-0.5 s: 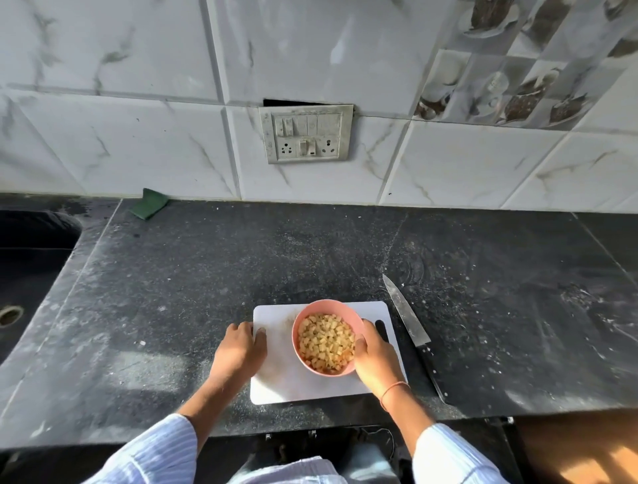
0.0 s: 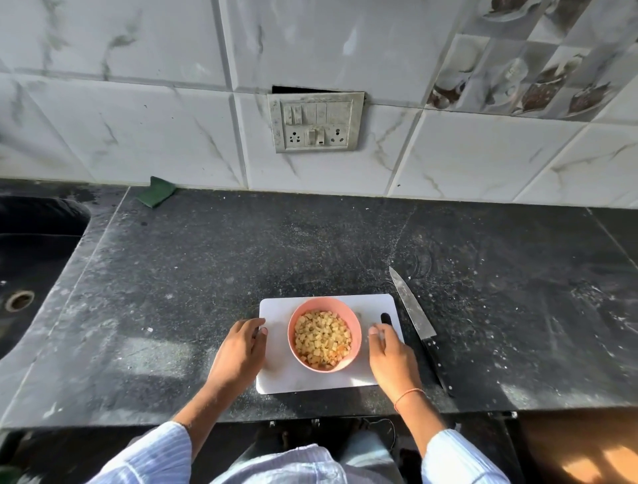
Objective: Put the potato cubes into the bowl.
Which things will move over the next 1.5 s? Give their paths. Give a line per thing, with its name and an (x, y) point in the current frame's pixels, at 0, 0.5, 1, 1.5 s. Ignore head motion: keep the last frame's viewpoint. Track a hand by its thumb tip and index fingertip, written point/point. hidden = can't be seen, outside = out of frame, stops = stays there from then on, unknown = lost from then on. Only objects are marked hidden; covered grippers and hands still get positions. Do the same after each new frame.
black-handled kitchen knife: (421, 323) (423, 323) (382, 327) (376, 318)
left hand: (263, 329)/(262, 319) (268, 334)/(268, 322) (286, 326)/(292, 323) (297, 336)/(291, 305)
right hand: (370, 331)/(372, 331) (422, 351)/(432, 344) (379, 357)/(387, 352) (349, 345)/(357, 314)

